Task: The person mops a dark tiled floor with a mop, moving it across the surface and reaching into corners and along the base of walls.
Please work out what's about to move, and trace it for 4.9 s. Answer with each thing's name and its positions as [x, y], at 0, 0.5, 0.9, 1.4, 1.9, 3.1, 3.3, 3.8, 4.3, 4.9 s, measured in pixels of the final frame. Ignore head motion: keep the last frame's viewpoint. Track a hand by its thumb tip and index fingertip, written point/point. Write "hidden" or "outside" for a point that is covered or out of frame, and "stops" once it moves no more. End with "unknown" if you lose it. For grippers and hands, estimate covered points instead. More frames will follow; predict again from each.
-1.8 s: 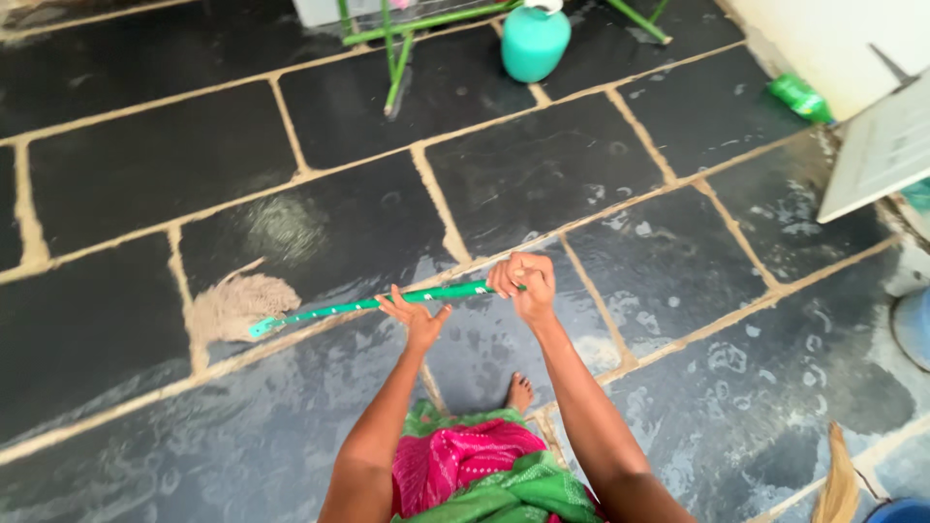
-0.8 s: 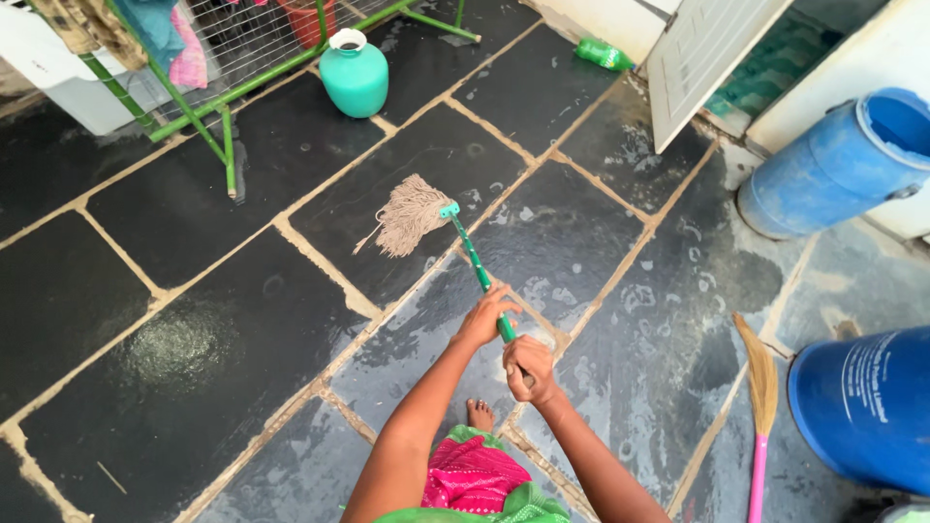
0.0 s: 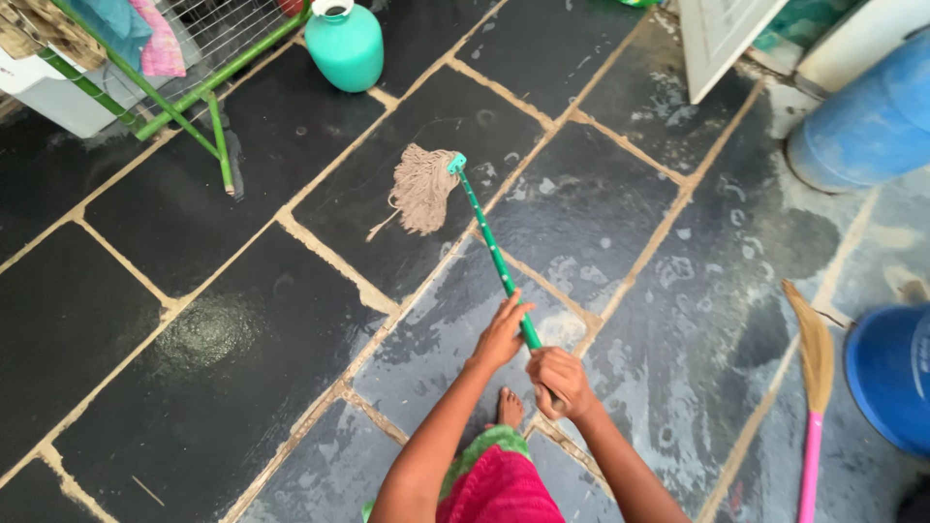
string mop with green handle: [487, 235] [494, 152] [490, 93] outside outside outside outside outside outside outside
left hand: [524, 330]/[531, 303] [532, 250]/[540, 236] [523, 185]/[530, 172] [494, 88]/[499, 76] outside outside [625, 9]/outside outside outside outside
right hand: [538, 379]/[538, 378] [561, 273]/[560, 270] [552, 188]/[551, 182] [514, 51]/[513, 45] outside outside outside outside outside outside

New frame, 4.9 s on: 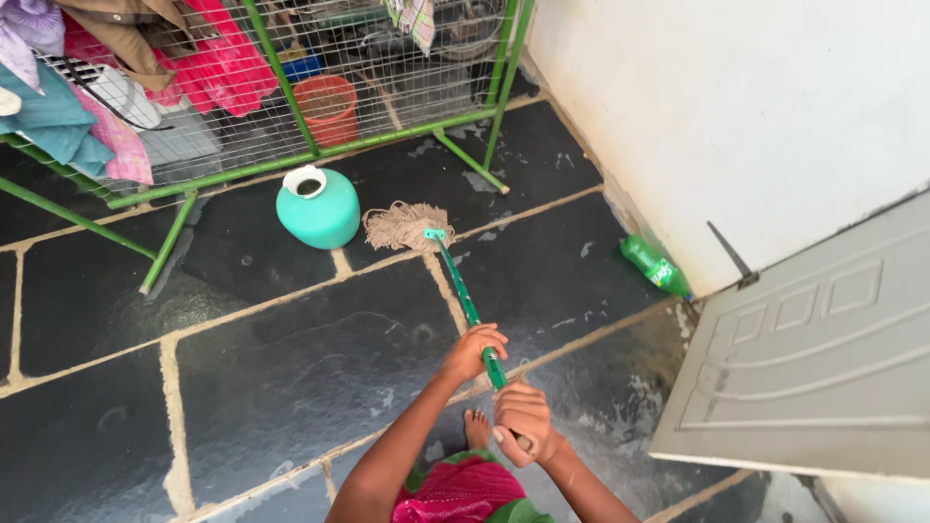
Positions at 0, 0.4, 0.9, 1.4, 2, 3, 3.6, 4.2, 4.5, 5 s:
string mop with green handle: [461, 291] [453, 293] [453, 185] [475, 173] [496, 316] [521, 201] [563, 242] [590, 385] [598, 397] [575, 294]
left hand: [494, 356]/[500, 354] [490, 390]/[492, 359] [470, 326]/[460, 289] [479, 329]/[473, 297] [518, 428]/[531, 394] [539, 300]/[548, 268] [601, 356]/[605, 307] [623, 448]/[605, 422] [618, 445]/[595, 440] [570, 360]/[575, 350]
right hand: [494, 428]/[506, 433] [479, 446]/[478, 445] [480, 275]/[480, 279] [504, 250]/[505, 252] [524, 457]/[525, 459] [563, 298]/[563, 297] [633, 358]/[633, 359] outside outside [587, 438]/[600, 442]

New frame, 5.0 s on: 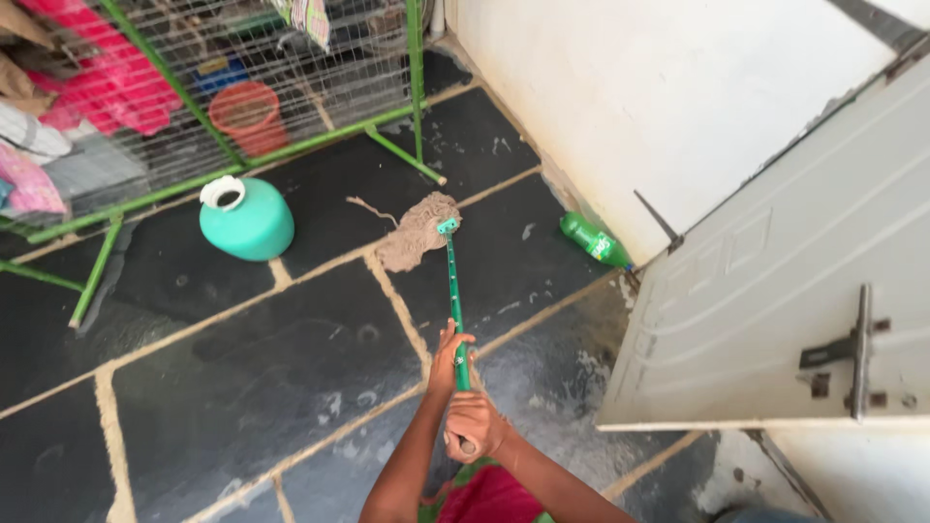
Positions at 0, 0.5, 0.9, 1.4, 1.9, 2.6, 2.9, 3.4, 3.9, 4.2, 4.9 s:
string mop with green handle: [453, 283] [466, 269] [479, 350] [484, 339] [504, 217] [512, 126] [504, 135] [477, 184] [503, 157] [544, 104] [565, 61]
left hand: [468, 350]/[471, 340] [497, 345]/[480, 304] [498, 415]/[500, 412] [502, 436]/[497, 434] [527, 299]/[530, 296] [522, 230]/[514, 192] [517, 225]/[520, 188] [495, 297]/[493, 291] [537, 260]/[536, 252] [614, 166]/[603, 163] [589, 128]/[594, 115]
right hand: [453, 429]/[463, 431] [476, 382]/[484, 384] outside outside [532, 353]/[538, 347] [523, 190]/[524, 187] [516, 219]/[516, 216] [478, 279]/[476, 280] [533, 221]/[530, 230] [648, 106]/[639, 116] [614, 68]/[627, 81]

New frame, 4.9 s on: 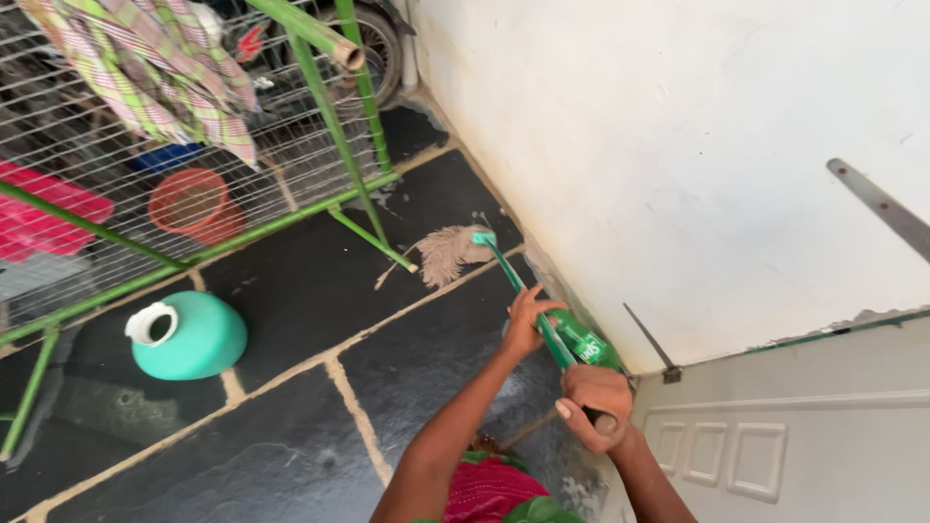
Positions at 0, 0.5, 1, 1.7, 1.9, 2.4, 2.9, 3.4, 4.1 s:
string mop with green handle: [514, 280] [504, 365] [520, 394] [520, 290] [540, 244] [536, 237] [546, 320] [530, 304] [489, 121]
left hand: [557, 320]/[563, 305] [565, 432]/[559, 421] [560, 472]/[566, 463] [546, 293]/[534, 282] [580, 240]/[575, 232] [573, 272]/[569, 255] [612, 383]/[593, 381] [577, 399]/[581, 386] [500, 230]/[482, 199]
right hand: [559, 403]/[579, 417] [543, 516]/[559, 519] outside [542, 347]/[558, 351] [627, 277]/[648, 289] [604, 317]/[629, 329] [604, 443]/[620, 449] [592, 434]/[594, 433] [517, 194]/[519, 194]

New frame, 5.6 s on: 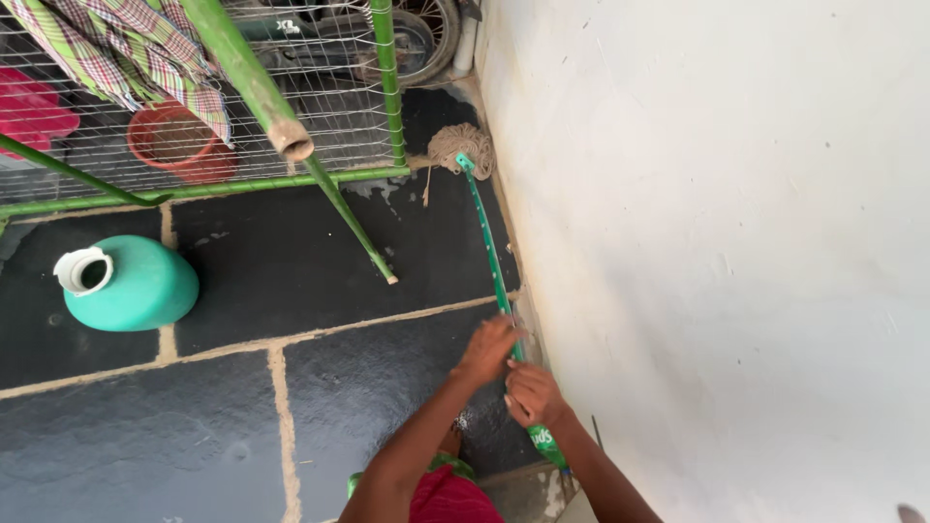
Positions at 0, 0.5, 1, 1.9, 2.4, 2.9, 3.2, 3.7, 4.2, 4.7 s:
string mop with green handle: [488, 244] [473, 197] [472, 302] [492, 253] [478, 166] [489, 204] [495, 197] [464, 144] [483, 185] [493, 273]
left hand: [509, 358]/[521, 337] [470, 351]/[466, 316] [512, 391]/[499, 377] [541, 367]/[543, 365] [503, 237]/[507, 231] [530, 303]/[543, 291] [547, 308]/[556, 294] [466, 244]/[473, 211] [481, 291]/[479, 242] [510, 315]/[514, 287]
right hand: [507, 393]/[514, 394] [452, 270]/[465, 278] [473, 476]/[496, 475] [564, 415]/[557, 412] [518, 255]/[514, 256] [558, 331]/[559, 339] [581, 329]/[581, 334] [490, 245]/[496, 239] [512, 287]/[518, 285] [529, 408]/[537, 407]

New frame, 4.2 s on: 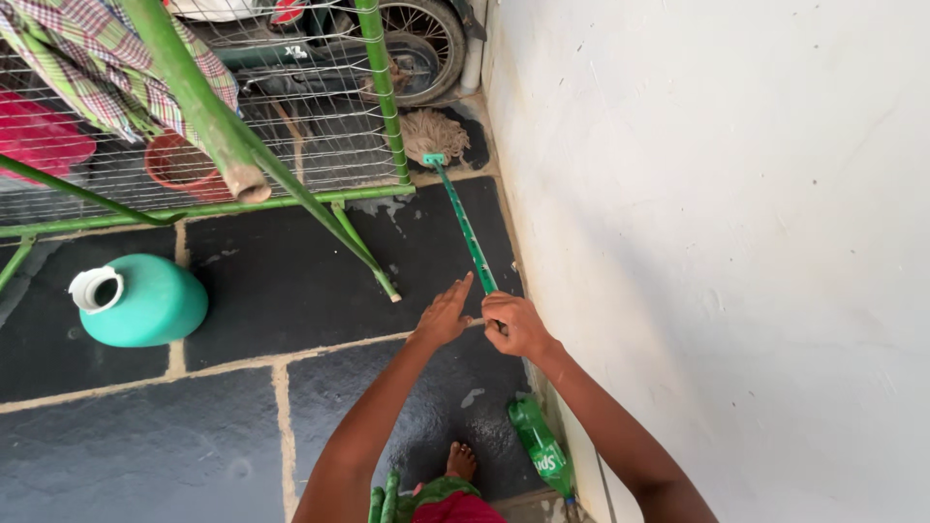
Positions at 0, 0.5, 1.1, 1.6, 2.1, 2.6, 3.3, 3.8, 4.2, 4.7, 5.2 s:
string mop with green handle: [462, 221] [473, 309] [411, 457] [452, 434] [455, 368] [402, 390] [465, 417] [398, 340] [369, 392] outside outside
left hand: [468, 323]/[467, 272] [498, 347]/[502, 319] [465, 484]/[455, 478] [530, 509]/[529, 491] [513, 429]/[520, 411] [454, 422]/[455, 407] [546, 521]/[544, 505] [433, 411]/[443, 396] [412, 432]/[418, 410] outside outside
right hand: [491, 325]/[497, 323] [497, 460]/[504, 459] outside outside outside/[587, 518] outside outside [463, 508]/[463, 492] outside outside outside

